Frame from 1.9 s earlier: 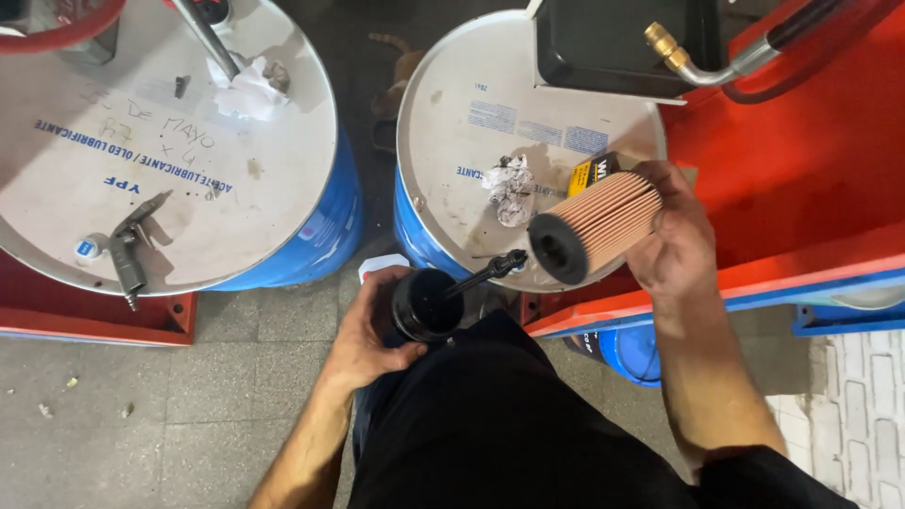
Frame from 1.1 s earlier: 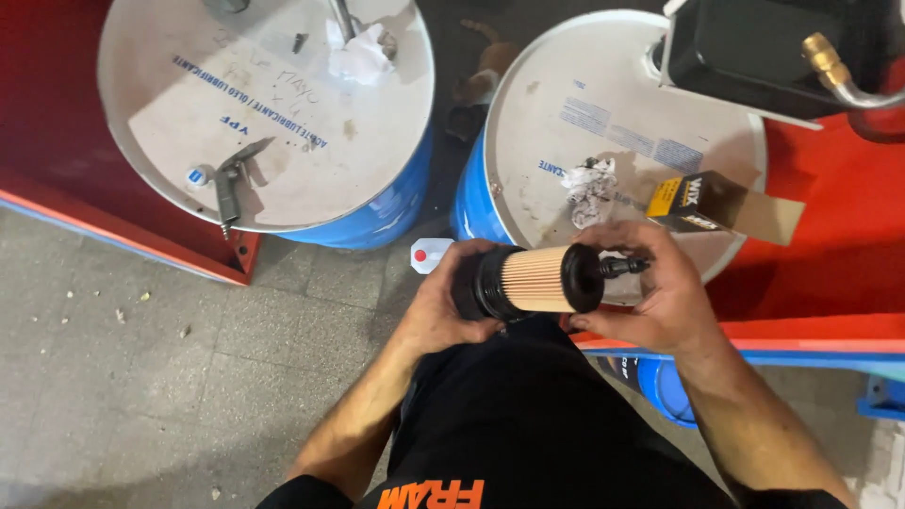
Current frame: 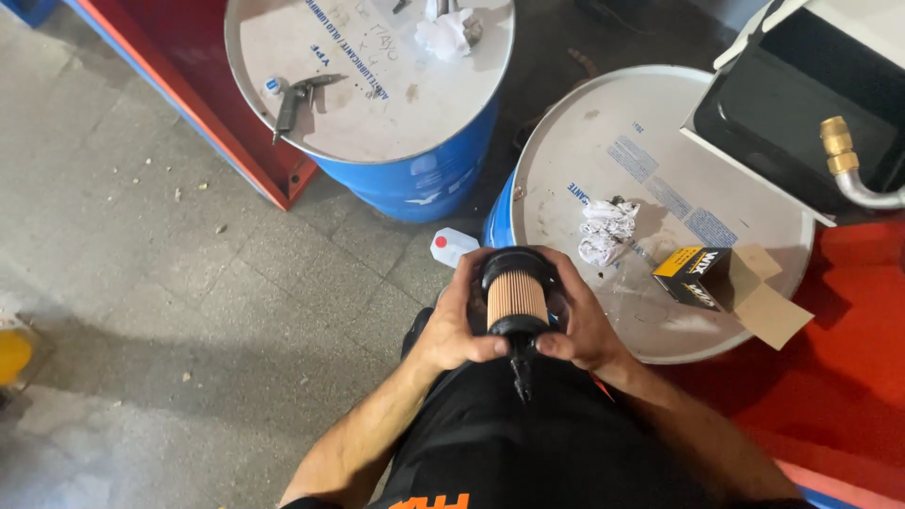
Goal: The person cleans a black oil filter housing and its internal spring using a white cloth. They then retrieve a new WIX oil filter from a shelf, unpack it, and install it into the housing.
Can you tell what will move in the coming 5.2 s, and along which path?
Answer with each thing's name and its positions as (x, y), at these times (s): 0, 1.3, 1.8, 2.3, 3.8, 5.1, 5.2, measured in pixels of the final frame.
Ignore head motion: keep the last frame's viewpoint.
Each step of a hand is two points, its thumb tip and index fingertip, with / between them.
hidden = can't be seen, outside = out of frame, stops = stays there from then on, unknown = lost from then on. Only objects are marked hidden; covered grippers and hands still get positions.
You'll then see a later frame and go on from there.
pleated oil filter cartridge: (518, 303) (424, 265) (392, 235) (368, 240) (439, 286) (398, 313) (393, 280)
black filter housing cap with stem: (518, 271) (439, 303) (407, 288) (383, 294) (394, 315) (360, 298) (355, 274)
thin metal pick tool: hidden (545, 274) (510, 283) (429, 304) (384, 350) (464, 354) (469, 354)
left hand: (512, 354)/(501, 251) (433, 330)/(419, 288) (385, 310)/(397, 271) (359, 320)/(374, 273) (405, 362)/(406, 285) (373, 332)/(343, 289) (383, 309)/(337, 267)
right hand: (533, 349)/(528, 248) (554, 280)/(556, 272) (509, 278)/(503, 276) (449, 304)/(438, 295) (402, 347)/(397, 341) (423, 335)/(437, 358) (440, 334)/(445, 347)

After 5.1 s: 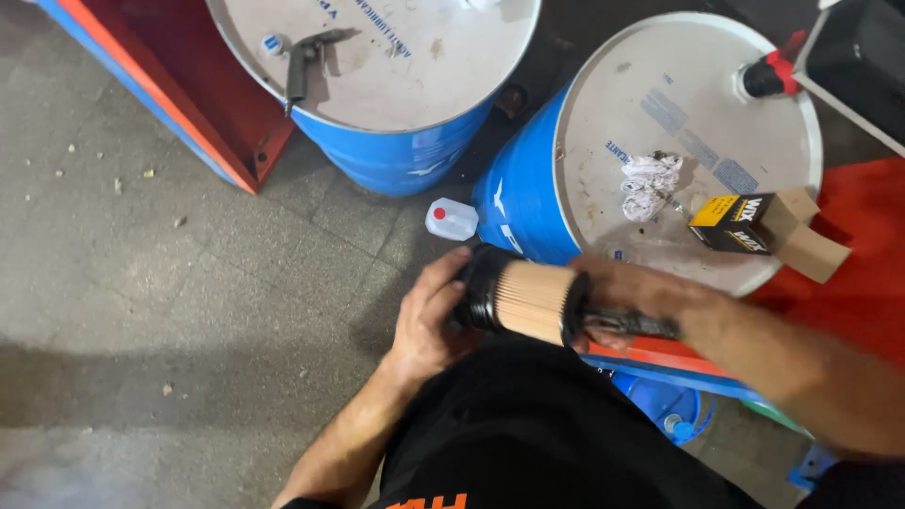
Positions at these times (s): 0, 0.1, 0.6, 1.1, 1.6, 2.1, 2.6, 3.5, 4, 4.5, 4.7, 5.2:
pleated oil filter cartridge: (540, 301) (513, 266) (417, 242) (409, 195) (399, 66) (396, 45) (396, 45) (396, 45) (345, 58) (228, 152) (156, 125) (233, 144)
black filter housing cap with stem: (478, 288) (457, 262) (432, 271) (425, 208) (400, 80) (395, 68) (395, 68) (395, 68) (345, 80) (229, 180) (174, 165) (217, 172)
stained white cloth: (651, 184) (651, 184) (651, 184) (626, 190) (590, 227) (504, 167) (333, 116) (105, 280) (175, 191) (109, 223) (61, 222) (195, 248)
thin metal pick tool: (588, 334) (589, 334) (590, 242) stops
left hand: (491, 323)/(462, 281) (485, 296)/(441, 257) (428, 307)/(407, 243) (433, 241)/(398, 193) (417, 109)/(382, 48) (346, 75)/(352, 49) (328, 101)/(335, 108) (81, 229)/(106, 256) (196, 151)/(222, 113) (115, 160)/(173, 131) (57, 145)/(129, 117) (221, 197)/(231, 158)
right hand: (556, 321)/(572, 343) (554, 316)/(559, 329) (616, 209)/(648, 194) (643, 169)/(647, 172) (600, 207)/(605, 203) (518, 164)/(521, 134) (369, 116)/(378, 80) (379, 105)/(398, 85) (346, 36)/(358, 17) (54, 192)/(114, 92) (1, 182)/(49, 51) outside

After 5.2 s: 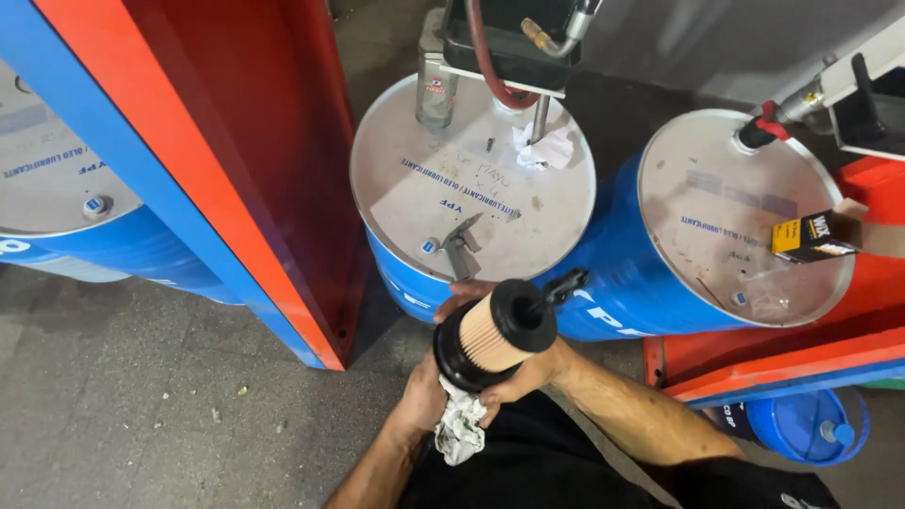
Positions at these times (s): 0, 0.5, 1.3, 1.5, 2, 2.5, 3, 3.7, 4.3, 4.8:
pleated oil filter cartridge: (505, 327) (476, 343) (401, 342) (380, 324) (449, 210) (506, 181) (540, 183) (554, 190) (461, 285) (492, 207)
black filter housing cap with stem: (468, 353) (421, 349) (369, 378) (369, 368) (432, 261) (468, 232) (493, 238) (500, 241) (404, 320) (446, 263)
stained white cloth: (460, 424) (458, 410) (432, 413) (424, 406) (465, 320) (502, 295) (506, 312) (503, 313) (442, 372) (526, 259)
left hand: (460, 374)/(452, 340) (442, 340)/(455, 325) (433, 340)/(428, 336) (430, 336)/(423, 334) (430, 288)/(435, 265) (481, 255)/(457, 232) (477, 251)/(489, 214) (486, 230)/(507, 241) (420, 278)/(410, 261) outside
right hand: (480, 400)/(452, 285) (562, 194)/(554, 130) (580, 84)/(554, 52) (582, 74)/(579, 55) (557, 162)/(547, 155) (493, 261)/(474, 194) (521, 283)/(480, 184) (536, 284)/(480, 195) (576, 156)/(553, 120) (580, 88)/(588, 65)

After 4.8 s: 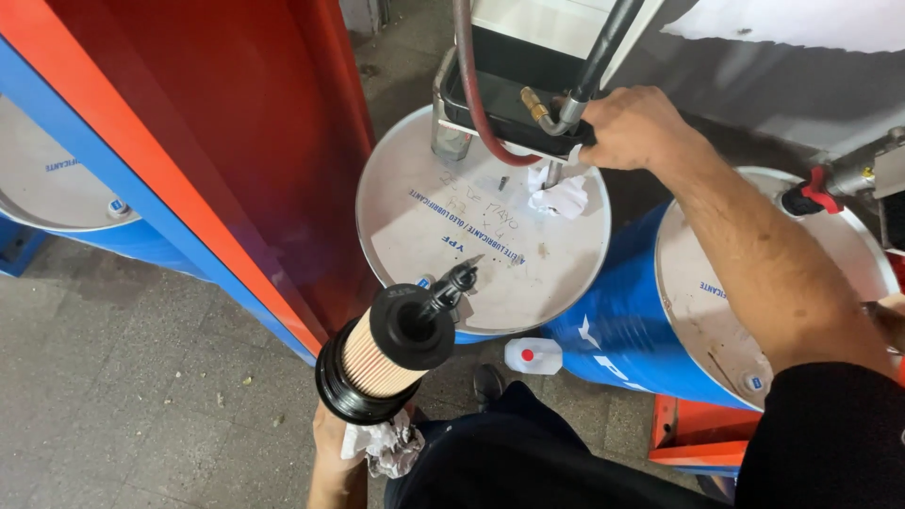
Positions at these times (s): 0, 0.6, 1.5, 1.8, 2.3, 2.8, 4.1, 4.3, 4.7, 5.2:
pleated oil filter cartridge: (394, 344) (401, 334) (512, 270) (510, 286) (505, 325) (493, 339) (483, 379) (479, 384) (476, 387) (481, 354)
black filter housing cap with stem: (356, 380) (368, 375) (461, 302) (457, 321) (448, 352) (434, 363) (430, 402) (423, 407) (420, 409) (428, 381)
stained white cloth: (385, 445) (391, 439) (457, 379) (450, 404) (442, 424) (433, 439) (423, 470) (422, 474) (411, 472) (423, 460)
left hand: (141, 24)/outside (313, 495)/(289, 421) (439, 340)/(432, 302) (433, 342)/(450, 320) (421, 344)/(459, 310) (418, 379)/(415, 341) (413, 408)/(427, 366) (422, 416)/(427, 373) (402, 402)/(422, 373) (410, 409)/(405, 385)
right hand: (583, 152)/(597, 127) (583, 105)/(583, 97) (459, 347)/(453, 267) (475, 383)/(448, 278) (479, 414)/(437, 286) (555, 338)/(558, 300) (583, 359)/(579, 320) (577, 378)/(571, 343) (567, 393)/(572, 354) (575, 299)/(562, 281)

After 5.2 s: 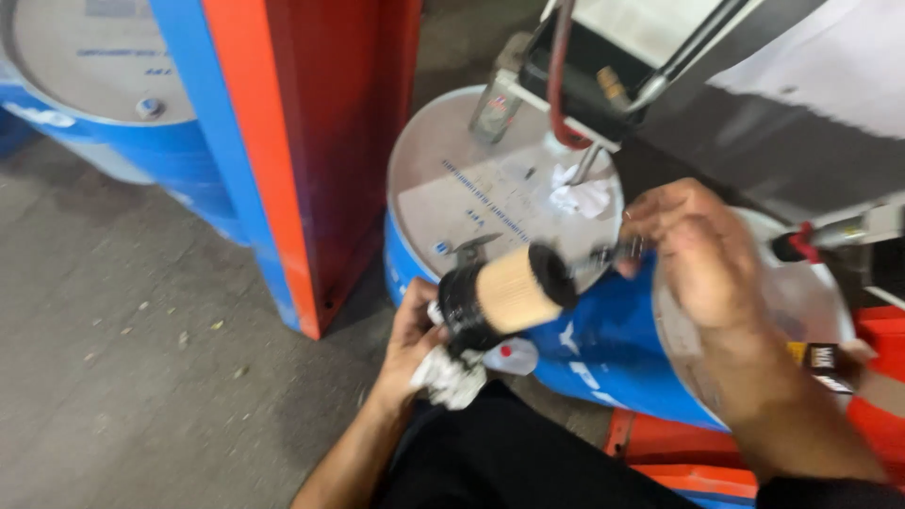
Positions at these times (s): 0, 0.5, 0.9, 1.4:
pleated oil filter cartridge: (522, 290) (500, 221) (584, 247) (620, 249)
black filter housing cap with stem: (467, 307) (477, 275) (550, 282) (616, 296)
stained white cloth: (450, 378) (512, 326) (617, 308) (689, 291)
left hand: (447, 327)/(442, 308) (478, 294)/(446, 274) (553, 303)/(516, 286) (622, 336)/(606, 234)
right hand: (633, 242)/(625, 224) (514, 317)/(501, 296) (566, 322)/(567, 269) (644, 325)/(641, 254)

